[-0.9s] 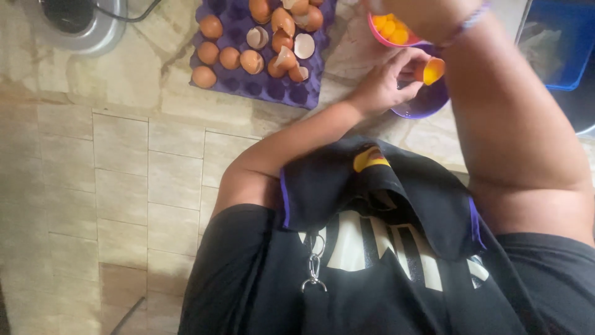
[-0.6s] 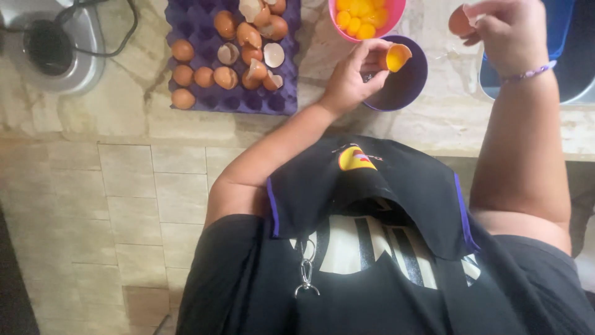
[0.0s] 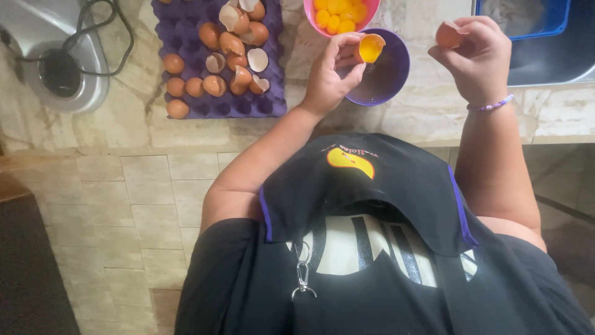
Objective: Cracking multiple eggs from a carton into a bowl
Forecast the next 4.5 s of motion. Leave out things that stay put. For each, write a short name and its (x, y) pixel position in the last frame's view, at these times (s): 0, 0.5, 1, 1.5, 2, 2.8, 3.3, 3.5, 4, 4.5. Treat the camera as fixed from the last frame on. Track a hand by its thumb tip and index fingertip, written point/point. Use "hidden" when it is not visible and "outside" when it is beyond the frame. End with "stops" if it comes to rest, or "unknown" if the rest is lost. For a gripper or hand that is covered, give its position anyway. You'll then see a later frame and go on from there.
brown eggshell half: (370, 47) (368, 48) (370, 49) (375, 54) (361, 59) (369, 63) (364, 52) (363, 50) (366, 46) (371, 48)
brown eggshell half: (449, 35) (433, 56) (426, 54) (391, 59) (394, 57) (391, 53) (406, 58) (412, 52) (407, 57) (391, 57)
left hand: (366, 67)/(361, 44) (364, 67)/(358, 45) (365, 68)/(359, 45) (372, 68)/(375, 50) (359, 68)/(365, 42) (376, 79)/(368, 57) (366, 70)/(358, 46) (361, 67)/(357, 39) (360, 63)/(362, 35) (365, 66)/(367, 38)
right hand: (434, 48)/(451, 37) (424, 68)/(432, 65) (413, 68)/(438, 43) (374, 76)/(388, 47) (378, 76)/(400, 41) (377, 68)/(395, 36) (396, 53)/(408, 44) (393, 57)/(410, 48) (395, 62)/(408, 44) (373, 78)/(400, 42)

